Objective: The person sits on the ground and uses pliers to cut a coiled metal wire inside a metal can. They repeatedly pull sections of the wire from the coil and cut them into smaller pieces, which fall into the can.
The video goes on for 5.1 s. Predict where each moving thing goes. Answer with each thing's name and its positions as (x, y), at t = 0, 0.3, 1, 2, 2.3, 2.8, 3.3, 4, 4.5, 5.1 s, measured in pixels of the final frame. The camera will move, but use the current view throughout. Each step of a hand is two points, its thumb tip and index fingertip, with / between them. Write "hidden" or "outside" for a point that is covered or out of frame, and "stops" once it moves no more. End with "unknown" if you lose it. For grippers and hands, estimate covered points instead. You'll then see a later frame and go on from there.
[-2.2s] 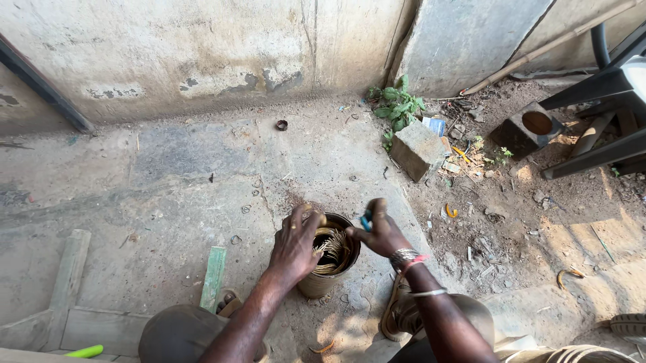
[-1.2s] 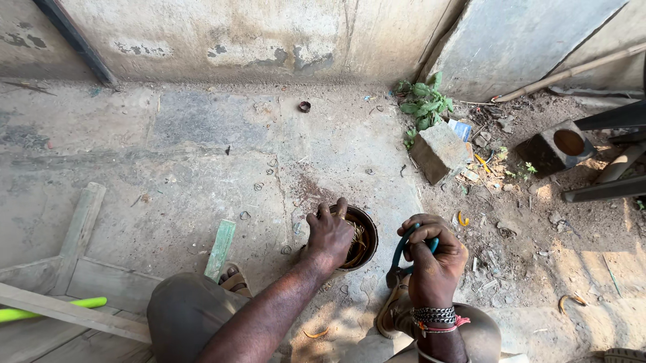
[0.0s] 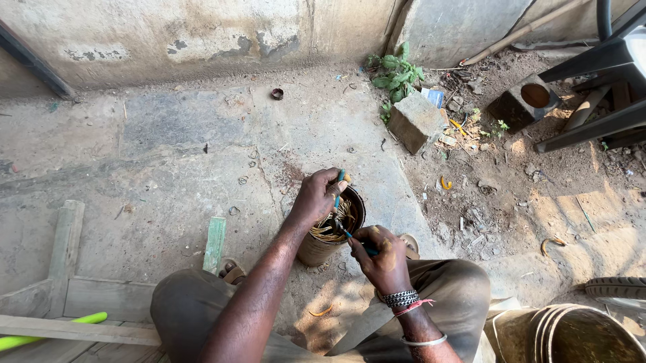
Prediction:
teal-handled pliers: (340, 218) (338, 219) (334, 193) (342, 201) (384, 182) (386, 230) (371, 239) stops
left hand: (345, 184)/(346, 179) (344, 187)/(342, 181) (356, 244)/(329, 182) (291, 242)/(292, 233) (301, 258)/(302, 245) (314, 222)/(337, 175) (317, 225)/(338, 174) (297, 203)/(299, 185) (304, 191)/(305, 177) (330, 218)/(357, 180)
right hand: (351, 241)/(357, 240) (345, 236)/(352, 233) (323, 236)/(345, 177) (332, 208)/(335, 181) (395, 153)/(409, 169) (363, 225)/(367, 200) (352, 235)/(352, 222) (351, 237)/(354, 229) (350, 237)/(353, 232) (358, 225)/(360, 225)

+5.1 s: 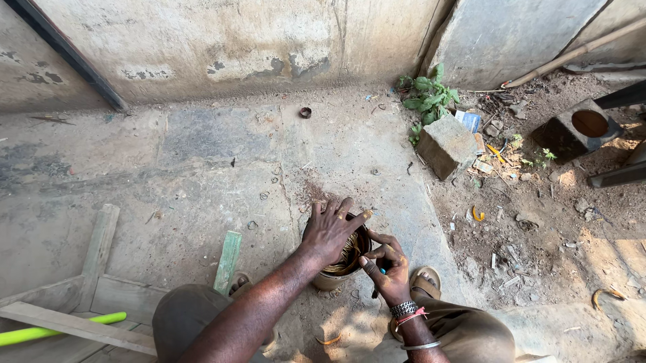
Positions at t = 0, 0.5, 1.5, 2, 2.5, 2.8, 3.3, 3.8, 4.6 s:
metal can with coiled wire: (342, 256) (337, 256) (342, 261) (326, 260) stops
teal-handled pliers: (380, 278) (381, 273) (385, 275) (393, 279) (370, 259) (342, 262) (336, 266) (336, 265) (346, 244)
left hand: (335, 248)/(365, 211) (349, 235)/(376, 211) (333, 272)/(367, 223) (361, 259)/(368, 206) (368, 250)/(373, 239) (342, 212)/(345, 200) (359, 228)/(355, 212) (361, 233)/(359, 215) (357, 295)/(353, 219)
right hand: (362, 260)/(365, 259) (364, 257)/(368, 255) (368, 256)/(372, 256) (386, 260)/(408, 220) (362, 259)/(378, 256) (365, 299)/(378, 297) (337, 308)/(350, 301) (336, 298)/(348, 290) (343, 287)/(368, 224)

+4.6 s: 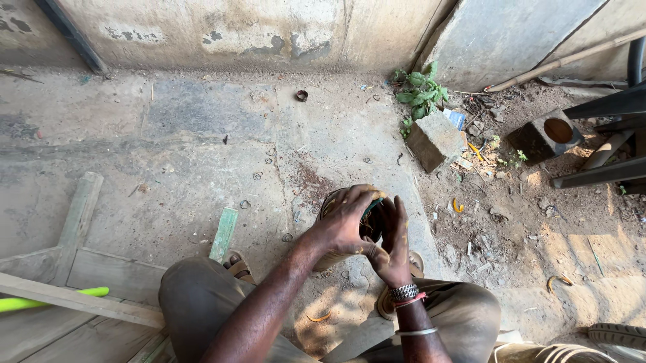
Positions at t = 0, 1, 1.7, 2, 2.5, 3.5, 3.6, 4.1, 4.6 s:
metal can with coiled wire: (348, 230) (352, 231) (360, 226) (362, 227) (364, 223) (362, 222) (361, 222) (358, 223) (364, 225)
teal-handled pliers: (372, 215) (436, 197) (402, 229) stops
left hand: (381, 261)/(376, 193) (340, 240)/(328, 203) (336, 233)/(367, 198) (343, 242)/(371, 197) (337, 242)/(355, 184) (327, 214)/(353, 182) (324, 209)/(348, 182) (323, 197)/(334, 187) (350, 221)/(379, 197)
right hand: (369, 254)/(398, 196) (464, 179)/(467, 194) (384, 221)/(392, 219) (382, 219)/(390, 218) stops

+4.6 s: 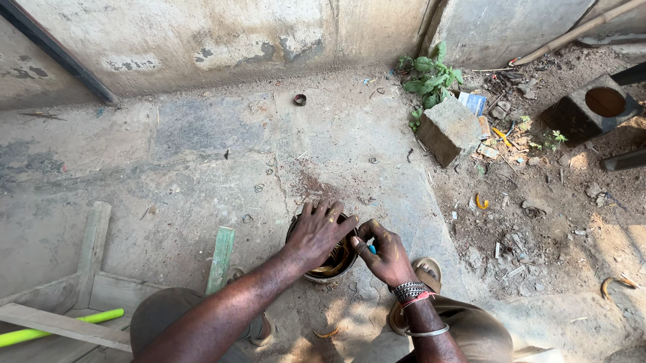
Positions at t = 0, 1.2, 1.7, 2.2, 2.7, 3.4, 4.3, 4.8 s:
metal can with coiled wire: (327, 252) (326, 255) (312, 252) (312, 252) (312, 252) (312, 252) (312, 252) (328, 244)
teal-handled pliers: (371, 249) (369, 251) (389, 267) (359, 257) (332, 262) (328, 259) (326, 233) hidden
left hand: (324, 243)/(353, 214) (321, 268)/(349, 219) (347, 249)/(346, 225) (359, 248)/(360, 236) (348, 208)/(351, 198) (353, 216)/(353, 206) (277, 267)/(287, 243) (316, 253)/(289, 233)
right hand: (352, 241)/(360, 241) (349, 243)/(360, 242) (398, 256)/(448, 203) (355, 268)/(368, 263) (342, 303)/(352, 300) (328, 285)/(341, 283) (321, 234)/(324, 213) (338, 211)/(344, 198)

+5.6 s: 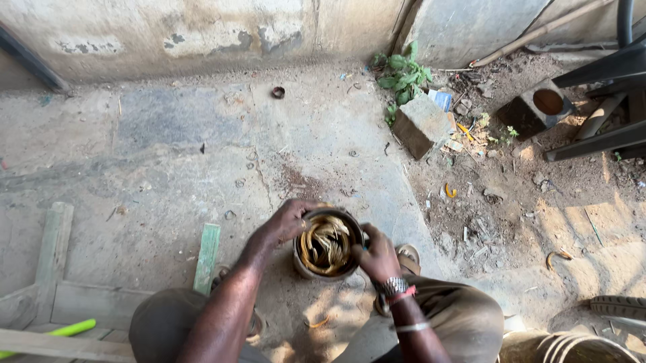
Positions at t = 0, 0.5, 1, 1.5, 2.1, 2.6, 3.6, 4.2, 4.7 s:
metal can with coiled wire: (327, 245) (313, 257) (328, 251) (329, 265) (325, 269) (324, 266) (330, 264) (329, 261) (326, 258)
teal-handled pliers: hidden (344, 311) (361, 277) (382, 295) (368, 288) (370, 286) (369, 276) stops
left hand: (313, 224)/(324, 209) (312, 229)/(320, 205) (304, 240)/(309, 216) (339, 256)/(328, 216) (354, 276)/(336, 221) (333, 267)/(337, 225) (320, 238)/(333, 225) (315, 287)/(325, 220) (297, 259)/(297, 218)
right hand: (356, 248)/(357, 230) (328, 276)/(345, 265) (336, 287)/(345, 263) (367, 273)/(375, 250) (356, 249)/(353, 239) stops

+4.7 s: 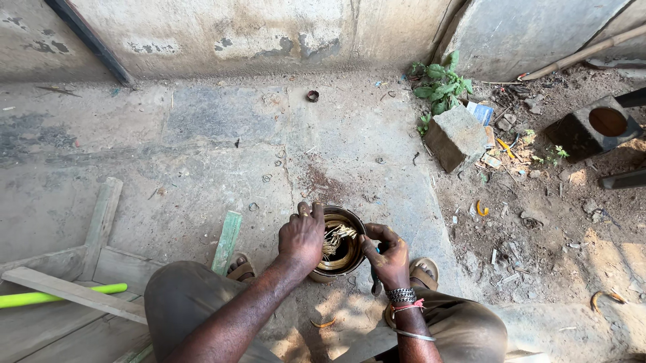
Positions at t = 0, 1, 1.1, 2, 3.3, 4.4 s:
teal-handled pliers: (378, 272) (380, 257) (378, 258) (377, 252) stops
left hand: (306, 242)/(311, 202) (316, 224)/(339, 187) (316, 221)/(336, 186) (322, 229)/(350, 195) (307, 214)/(324, 199) (319, 211)/(328, 202)

